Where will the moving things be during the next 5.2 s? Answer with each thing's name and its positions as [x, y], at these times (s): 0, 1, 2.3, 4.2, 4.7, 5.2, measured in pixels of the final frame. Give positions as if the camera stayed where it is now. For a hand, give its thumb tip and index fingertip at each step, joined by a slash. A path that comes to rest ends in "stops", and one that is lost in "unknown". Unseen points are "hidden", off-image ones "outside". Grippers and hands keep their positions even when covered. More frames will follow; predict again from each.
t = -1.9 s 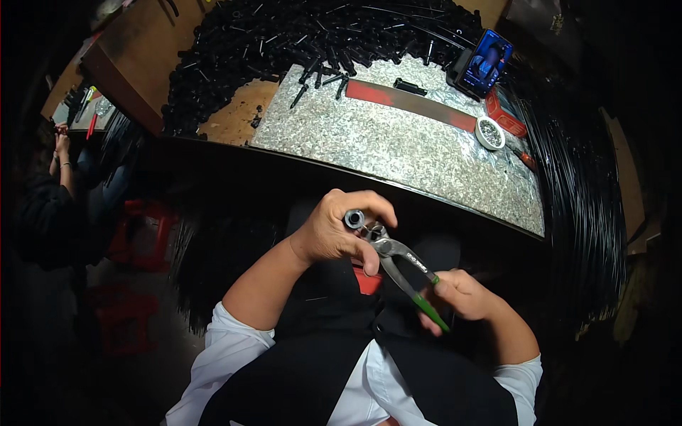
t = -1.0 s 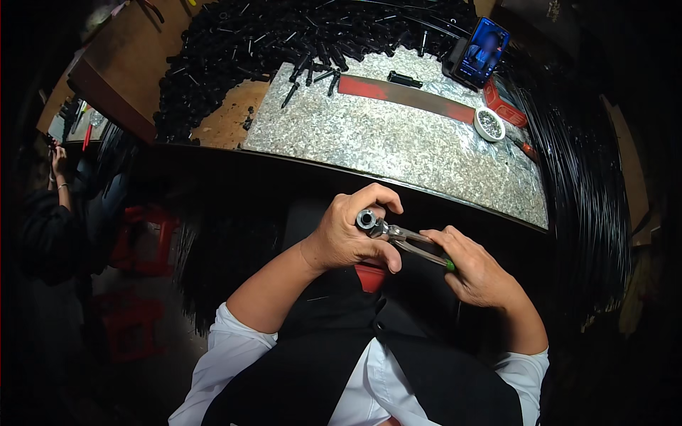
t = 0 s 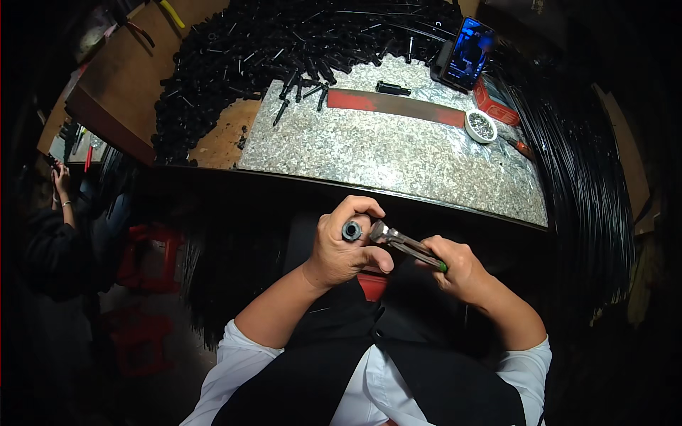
green-handled pincers: [408, 246] [448, 106] [359, 259] [407, 240] [400, 252] [410, 246]
umbrella rib assembly with black hub: [352, 231] [352, 260] [351, 244] [325, 230] [337, 236] [350, 235]
left hand: [394, 274]/[376, 210] [388, 305]/[377, 223] [403, 270]/[370, 204] [370, 276]/[346, 190] [390, 269]/[361, 202] [403, 266]/[370, 198]
right hand: [425, 264]/[422, 250] [483, 128]/[481, 126] [377, 266]/[380, 248] [436, 271]/[426, 221] [446, 261]/[425, 228] [461, 248]/[442, 218]

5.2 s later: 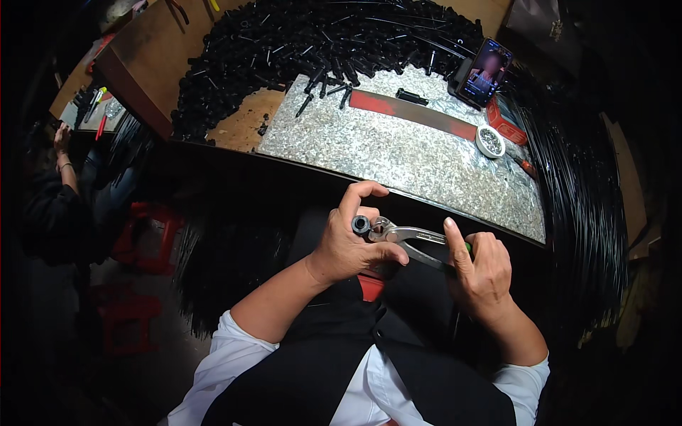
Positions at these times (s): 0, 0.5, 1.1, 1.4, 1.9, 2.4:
green-handled pincers: [416, 243] [413, 244] [416, 251] [408, 250] [448, 183] [430, 155]
umbrella rib assembly with black hub: [361, 226] [362, 220] [358, 221] [359, 217] [201, 168] [157, 220]
left hand: [408, 259]/[383, 193] [410, 258]/[379, 191] [403, 253]/[384, 197] [396, 238]/[384, 195] [105, 146]/[156, 107] [122, 192]/[145, 180]
right hand: [463, 250]/[449, 218] [458, 269]/[442, 225] [460, 274]/[444, 235] [451, 280]/[436, 235] [458, 220]/[469, 180] [449, 174]/[449, 151]

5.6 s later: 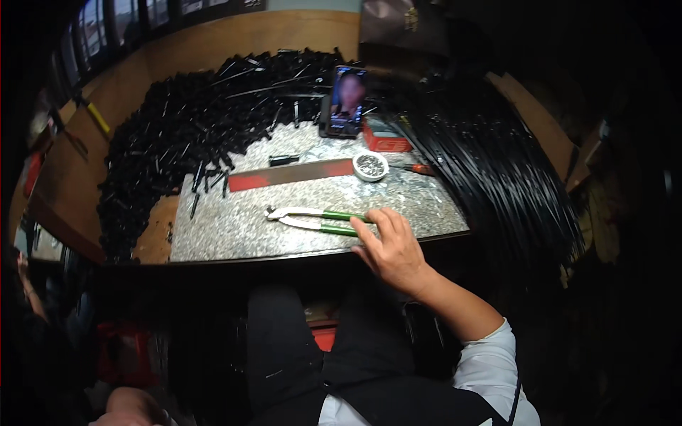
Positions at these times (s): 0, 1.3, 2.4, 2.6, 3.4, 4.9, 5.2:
green-handled pincers: [318, 220] [380, 220] stops
bunch of black umbrella ribs: hidden hidden [487, 113] [494, 112] [506, 72] [305, 156] [279, 177]
left hand: outside [361, 229]/[363, 219] [362, 231]/[365, 216] [362, 231]/[365, 216] [362, 230]/[364, 215] [325, 202]/[273, 137] [297, 216]/[260, 176]
right hand: [363, 245]/[360, 216] [477, 144]/[476, 143] [493, 123]/[494, 122] [499, 119]/[499, 115] [520, 78]/[520, 75] [359, 156]/[361, 146] [331, 204]/[330, 185]

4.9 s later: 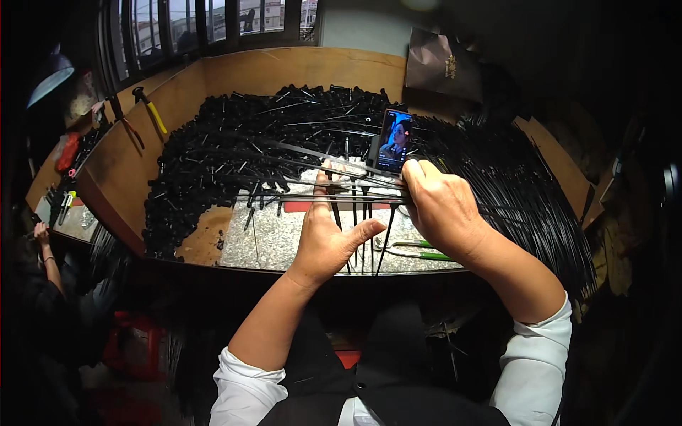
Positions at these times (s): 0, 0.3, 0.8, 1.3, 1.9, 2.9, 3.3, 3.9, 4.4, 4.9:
bunch of black umbrella ribs: [368, 186] [344, 201] [343, 202] [325, 216] [278, 210] [280, 266] [301, 264] [321, 251] [344, 161] [326, 245]
left hand: [384, 226]/[339, 166] [359, 235]/[326, 198] [362, 280]/[275, 221] [342, 221]/[308, 187] [300, 195]/[297, 187] [309, 253]/[307, 251] [328, 250]/[328, 242] [349, 244]/[347, 225] [359, 153]/[366, 143] [323, 289]/[352, 257]
right hand: [411, 190]/[414, 182] [384, 229]/[386, 212] [384, 215]/[387, 205] [372, 229]/[375, 223] [374, 319]/[378, 300] [481, 172]/[484, 172] [490, 130]/[495, 132] [380, 288]/[372, 279] [367, 267]/[351, 268] [333, 317]/[329, 320]

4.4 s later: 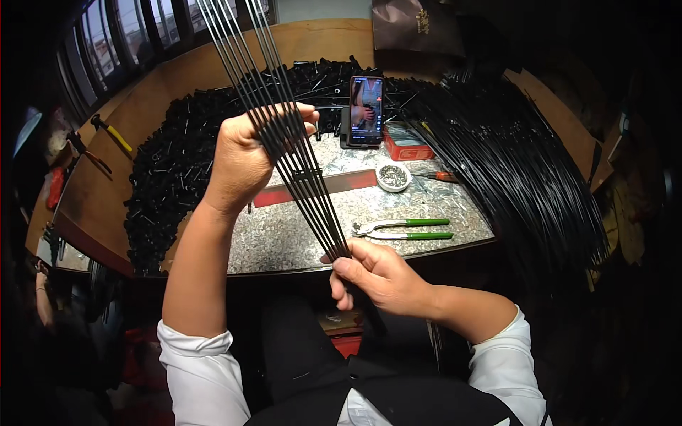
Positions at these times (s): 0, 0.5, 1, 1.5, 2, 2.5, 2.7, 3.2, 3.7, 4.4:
bunch of black umbrella ribs: [290, 149] [305, 236] [329, 236] [317, 231] [319, 226] stops
left hand: [304, 136]/[312, 123] [304, 286]/[328, 250] [343, 286]/[342, 244] [339, 288]/[328, 233] [336, 281]/[336, 240] [334, 275]/[337, 238] [333, 274]/[333, 230] [330, 267]/[330, 229] [317, 259]/[329, 229] [313, 259]/[330, 229]
right hand: [336, 266]/[321, 268] [325, 309]/[322, 313] [338, 297]/[339, 293] [376, 240]/[374, 234] [389, 140]/[388, 134] [358, 158]/[357, 153] [345, 170]/[336, 162] [347, 171]/[333, 165] [346, 172]/[334, 168] [344, 168]/[329, 161]

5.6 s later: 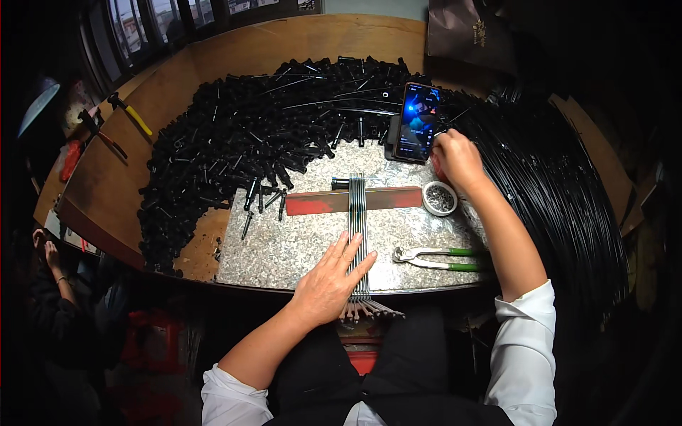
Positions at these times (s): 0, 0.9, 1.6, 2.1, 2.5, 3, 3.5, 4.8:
left hand: [348, 282]/[374, 254] [345, 279]/[374, 253] [360, 289]/[372, 253] [347, 282]/[372, 250] unknown
right hand: [435, 152]/[437, 146] [446, 153]/[446, 150] [455, 141]/[459, 138] [394, 176]/[382, 169] [393, 180]/[383, 172] [392, 180]/[379, 171] [386, 181]/[372, 170] [386, 180]/[372, 171]

